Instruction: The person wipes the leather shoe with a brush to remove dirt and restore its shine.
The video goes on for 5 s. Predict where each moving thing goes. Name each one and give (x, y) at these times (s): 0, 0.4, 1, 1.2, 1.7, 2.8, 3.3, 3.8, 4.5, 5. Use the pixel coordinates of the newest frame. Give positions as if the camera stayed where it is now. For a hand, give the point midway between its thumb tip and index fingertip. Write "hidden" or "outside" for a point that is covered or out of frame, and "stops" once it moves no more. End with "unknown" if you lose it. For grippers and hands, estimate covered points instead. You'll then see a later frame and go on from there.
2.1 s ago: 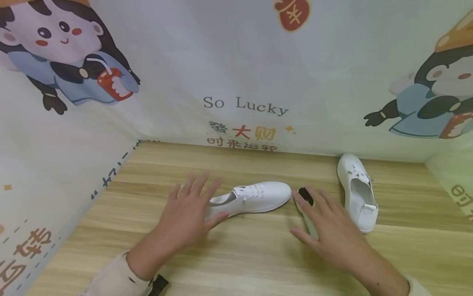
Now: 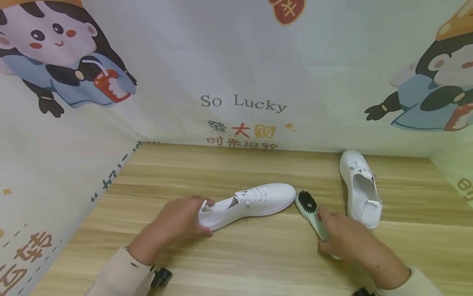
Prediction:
white leather shoe: (248, 203) (248, 203) (248, 204) (248, 204) (251, 214) (272, 229) (270, 218) (273, 212) (274, 213) (276, 217)
light green shoe brush: (315, 219) (318, 215) (317, 206) (313, 200) (292, 208) (271, 255) (276, 241) (273, 232) (274, 232) (266, 236)
left hand: (210, 213) (210, 213) (210, 214) (210, 213) (213, 217) (228, 240) (229, 219) (234, 223) (238, 223) (240, 230)
right hand: (308, 226) (309, 219) (308, 206) (305, 201) (292, 211) (271, 249) (275, 234) (273, 224) (274, 226) (268, 230)

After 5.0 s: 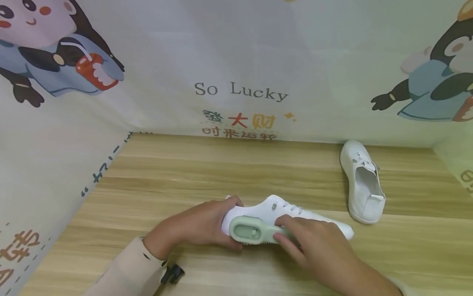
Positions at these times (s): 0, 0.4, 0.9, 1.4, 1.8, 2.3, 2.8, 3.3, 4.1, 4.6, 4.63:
white leather shoe: (275, 212) (271, 206) (271, 203) (273, 207) (277, 206) (269, 204) (275, 207) (277, 209) (270, 204) stops
light green shoe brush: (265, 233) (282, 228) (285, 226) (268, 228) (271, 226) (291, 227) (273, 227) (269, 229) (284, 228) (290, 226) (292, 226)
right hand: (267, 225) (283, 219) (285, 219) (267, 224) (269, 223) (289, 221) (270, 225) (268, 226) (281, 223) (289, 220) (290, 220)

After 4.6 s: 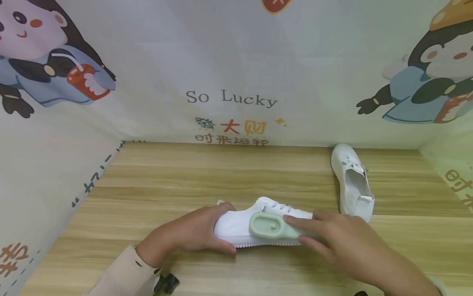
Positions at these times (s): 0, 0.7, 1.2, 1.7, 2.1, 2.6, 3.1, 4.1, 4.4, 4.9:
white leather shoe: (262, 208) (253, 220) (257, 207) (255, 219) (251, 218) (246, 216) (252, 217) (248, 216) (246, 216) (249, 203)
light green shoe brush: (285, 230) (292, 229) (283, 229) (305, 224) (299, 225) (287, 224) (315, 217) (294, 221) (289, 223) (258, 224)
left hand: (233, 228) (230, 228) (230, 227) (223, 225) (218, 224) (217, 223) (212, 222) stops
right hand: (283, 224) (290, 222) (281, 223) (302, 218) (297, 218) (286, 218) (311, 214) (290, 215) (288, 218) (254, 219)

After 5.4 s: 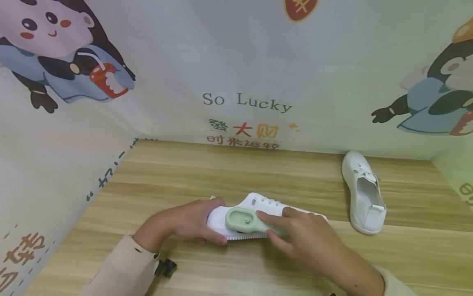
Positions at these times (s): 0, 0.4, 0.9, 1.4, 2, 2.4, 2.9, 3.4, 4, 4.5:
white leather shoe: (260, 206) (261, 207) (253, 218) (260, 216) (257, 217) (257, 218) (273, 216) (273, 211) (266, 217) (275, 213)
light green shoe brush: (259, 224) (268, 228) (298, 231) (318, 217) (311, 222) (303, 225) (287, 242) (287, 235) (308, 227) (290, 238)
left hand: (222, 223) (221, 224) (221, 225) (219, 216) (218, 218) (220, 222) (231, 230) stops
right hand: (255, 218) (265, 223) (294, 225) (311, 213) (305, 218) (299, 221) (284, 236) (283, 233) (305, 225) (290, 237)

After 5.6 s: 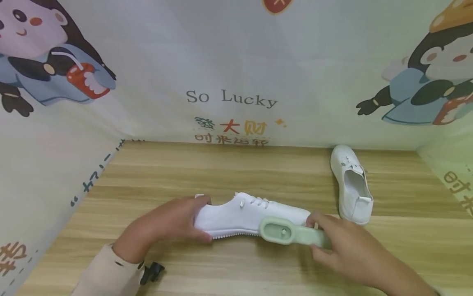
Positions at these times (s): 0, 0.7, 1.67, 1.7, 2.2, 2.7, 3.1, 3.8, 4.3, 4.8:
white leather shoe: (251, 217) (251, 231) stops
light green shoe brush: (295, 234) (300, 240) (315, 231) (314, 231) (311, 226) (320, 229) (317, 233) (316, 222) (326, 232) (321, 238)
right hand: (299, 232) (300, 236) (312, 226) (312, 227) (309, 223) (311, 225) (313, 230) (308, 221) (318, 230) (317, 235)

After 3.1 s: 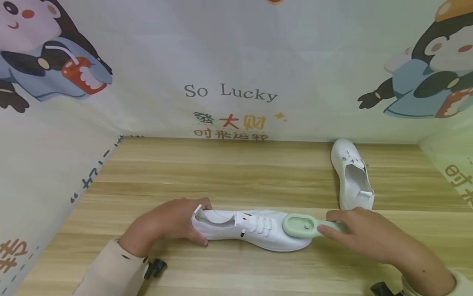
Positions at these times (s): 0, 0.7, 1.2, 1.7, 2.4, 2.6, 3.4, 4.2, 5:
light green shoe brush: (317, 228) (317, 216) (327, 226) (321, 232) (313, 219) (315, 220) (320, 233) (307, 224) (311, 219)
right hand: (313, 225) (309, 216) (319, 225) (317, 229) (307, 221) (308, 221) (314, 232) (301, 222) (304, 220)

